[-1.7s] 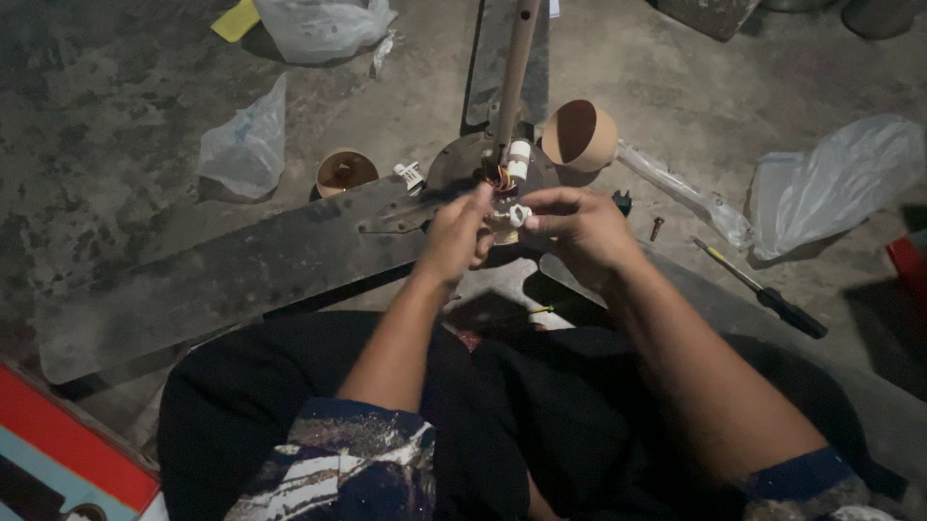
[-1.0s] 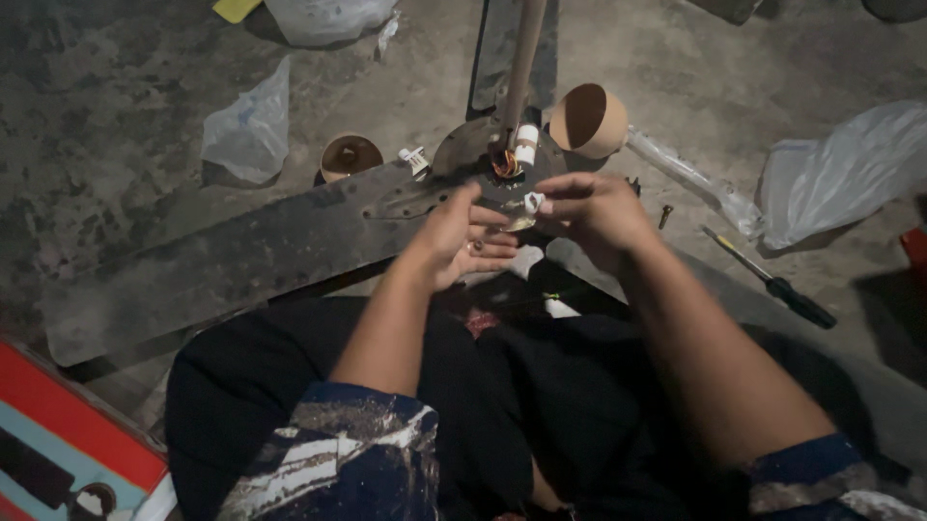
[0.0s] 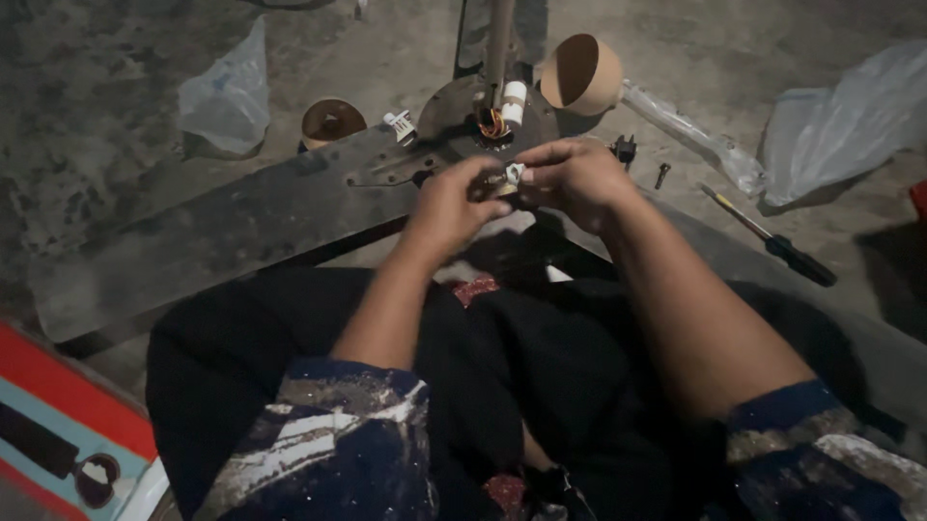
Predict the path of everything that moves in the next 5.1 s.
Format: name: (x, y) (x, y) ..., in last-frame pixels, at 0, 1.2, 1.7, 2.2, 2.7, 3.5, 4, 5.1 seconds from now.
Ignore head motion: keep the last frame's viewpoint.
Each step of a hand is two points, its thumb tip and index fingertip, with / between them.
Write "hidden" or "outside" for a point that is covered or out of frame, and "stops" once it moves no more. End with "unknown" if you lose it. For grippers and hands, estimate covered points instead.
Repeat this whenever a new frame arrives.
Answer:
small white plastic spacer: (510, 174) (493, 159) (495, 161) (494, 165) (494, 165) (505, 164) (500, 165) (497, 166)
left hand: (501, 213)/(492, 174) (481, 146)/(490, 153) (489, 159)/(494, 154) (489, 161)/(492, 157) (484, 157)/(495, 155) (493, 168)/(502, 163) (485, 151)/(501, 172) (486, 147)/(491, 181)
right hand: (529, 172)/(520, 162) (513, 163)/(505, 147) (517, 162)/(507, 144) (517, 160)/(508, 146) (528, 157)/(514, 146) (531, 157)/(518, 150) (526, 159)/(516, 151) (521, 171)/(511, 156)

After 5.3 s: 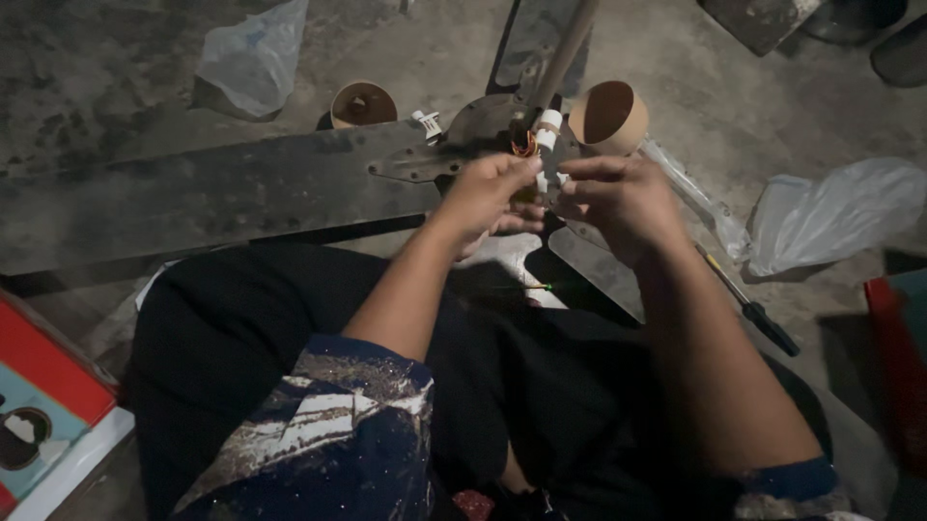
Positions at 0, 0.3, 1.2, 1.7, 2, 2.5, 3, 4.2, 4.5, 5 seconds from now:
bolt with white plastic spacer: (561, 179) (556, 182) (557, 177) (545, 180) (552, 178) (540, 178) (538, 174) (551, 170) stops
small white plastic spacer: (542, 182) (542, 186) (543, 179) (530, 182) (535, 180) (529, 180) (525, 178) (532, 169) stops
left hand: (532, 163)/(539, 183) (534, 174)/(542, 188) (530, 175)/(541, 176) (522, 166)/(524, 190) (530, 165)/(539, 171) (518, 160)/(529, 186) (518, 151)/(529, 191) (521, 160)/(535, 163) (514, 148)/(526, 178) (519, 159)/(530, 167)
right hand: (570, 187)/(564, 173) (567, 188)/(560, 173) (565, 187)/(559, 166) (551, 196)/(547, 172) (559, 187)/(555, 170) (550, 198)/(547, 168) (552, 185)/(546, 162) (566, 187)/(560, 157) stops

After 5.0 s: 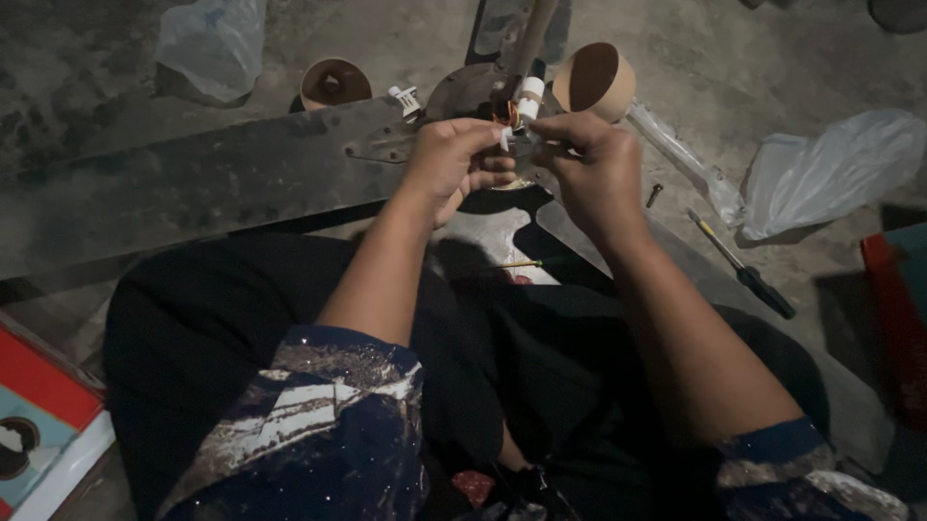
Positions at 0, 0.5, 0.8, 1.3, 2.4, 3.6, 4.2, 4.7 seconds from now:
bolt with white plastic spacer: (526, 136) (523, 137) (520, 141) (545, 133) (586, 68) (571, 98) (566, 104) (562, 104)
small white plastic spacer: (505, 137) (509, 138) (504, 142) (465, 160) hidden hidden hidden hidden
tan metal fan downrod: (533, 36) (533, 36) (533, 36) (533, 36) outside outside outside outside
dark three-blade ceiling fan: (492, 123) (492, 123) (492, 123) (492, 123) (492, 123) (508, 139) stops
left hand: (494, 126)/(506, 134) (480, 119)/(500, 134) (482, 109)/(518, 145) (474, 119)/(484, 140) (557, 91)/(535, 99) (520, 103)/(523, 80) (523, 95)/(517, 82) (527, 85)/(521, 91)
right hand: (542, 154)/(532, 123) (531, 154)/(527, 124) (529, 149)/(525, 122) (554, 144)/(549, 119) (602, 72)/(595, 58) (583, 104)/(580, 91) (582, 108)/(575, 98) (575, 114)/(572, 102)

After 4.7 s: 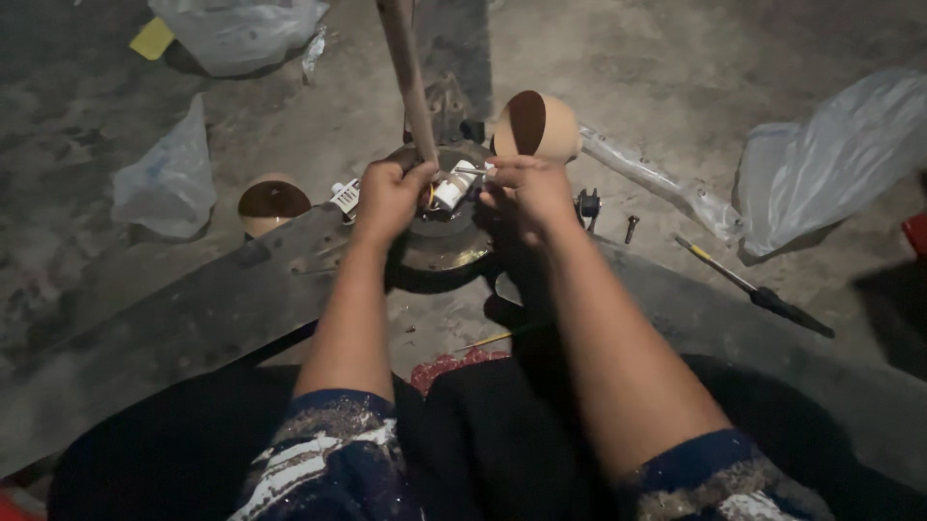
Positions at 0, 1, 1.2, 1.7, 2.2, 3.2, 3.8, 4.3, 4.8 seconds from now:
bolt with white plastic spacer: (478, 171) (476, 167) (476, 168) (479, 159) (479, 153) (472, 151) (467, 144) (470, 142) (478, 176)
tan metal fan downrod: (407, 72) (406, 64) (401, 65) (411, 71) (411, 65) (358, 57) (416, 56) stops
left hand: (433, 165)/(434, 169) (430, 168)/(432, 162) (432, 166)/(441, 156) (437, 164)/(447, 155) (418, 146)/(428, 151) (434, 158)/(446, 149) (442, 169)/(441, 182) (441, 165)/(439, 191) (445, 168)/(444, 190)
right hand: (492, 177)/(489, 165) (488, 173)/(483, 162) (486, 172)/(481, 159) (489, 162)/(484, 147) (490, 160)/(485, 145) (481, 156)/(478, 145) (476, 149)/(474, 134) (479, 151)/(479, 135) (491, 183)/(490, 167)

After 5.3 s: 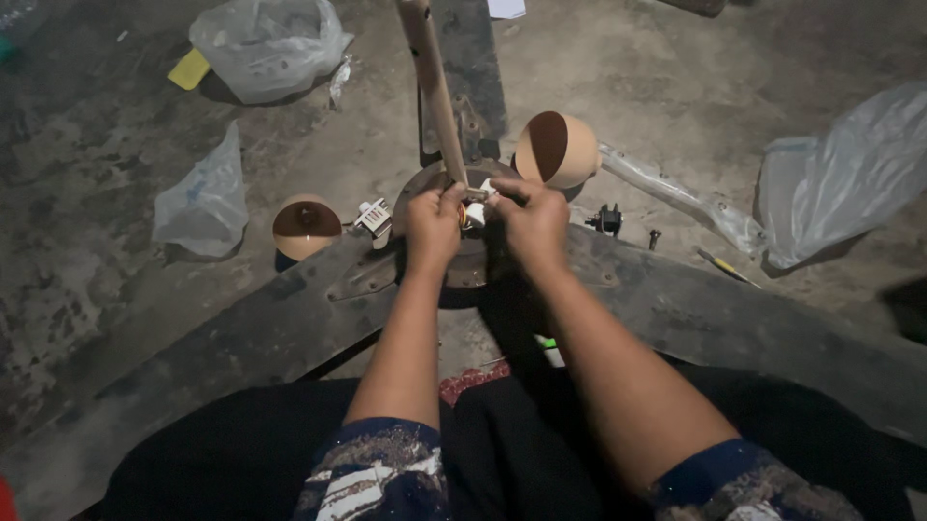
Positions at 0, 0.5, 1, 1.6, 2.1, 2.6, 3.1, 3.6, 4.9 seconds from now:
bolt with white plastic spacer: (482, 195) (468, 192) (467, 180) (469, 179) (468, 182) (466, 184) (466, 189) (480, 183) (474, 257)
tan metal fan downrod: (436, 87) (420, 86) (444, 77) (447, 78) (454, 80) (468, 81) (461, 87) (469, 70) (468, 83)
left hand: (460, 184)/(461, 209) (456, 183)/(466, 202) (458, 187)/(462, 208) (455, 190)/(447, 191) (457, 185)/(454, 187) (458, 194)/(462, 187) (461, 192)/(453, 167) (464, 186)/(452, 186) (442, 212)/(497, 215)
right hand: (494, 201)/(497, 183) (472, 191)/(469, 184) (480, 196)/(474, 166) (482, 186)/(465, 162) (472, 188)/(467, 163) (467, 197)/(461, 162) (465, 195)/(446, 166) (500, 193)/(498, 165) (482, 269)/(471, 244)

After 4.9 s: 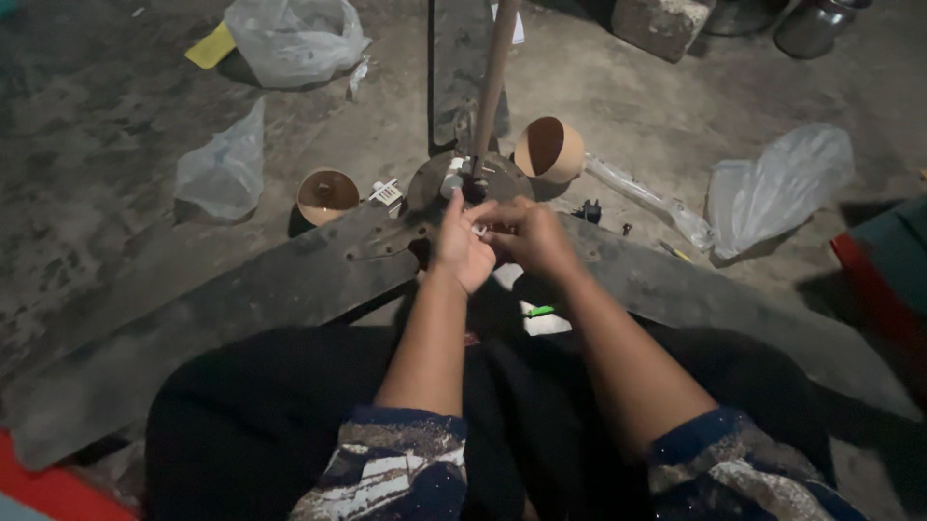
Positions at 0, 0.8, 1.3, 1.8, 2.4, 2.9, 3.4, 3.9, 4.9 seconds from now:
bolt with white plastic spacer: (484, 229) (503, 183) (491, 176) (490, 179) (476, 171) (476, 169) (480, 170) stops
left hand: (454, 192)/(499, 200) (447, 171)/(452, 190) (465, 183)/(469, 194) (461, 179)/(464, 184) (461, 186)/(464, 190) (464, 189)/(465, 197) (464, 190)/(467, 194) (436, 178)/(451, 175) (442, 212)/(492, 208)
right hand: (489, 240)/(482, 218) (513, 190)/(512, 185) (500, 176)/(494, 174) (496, 178)/(490, 173) (475, 177)/(493, 133) (477, 175)/(492, 131) (479, 180)/(491, 138) (516, 171)/(519, 159) (489, 251)/(484, 232)

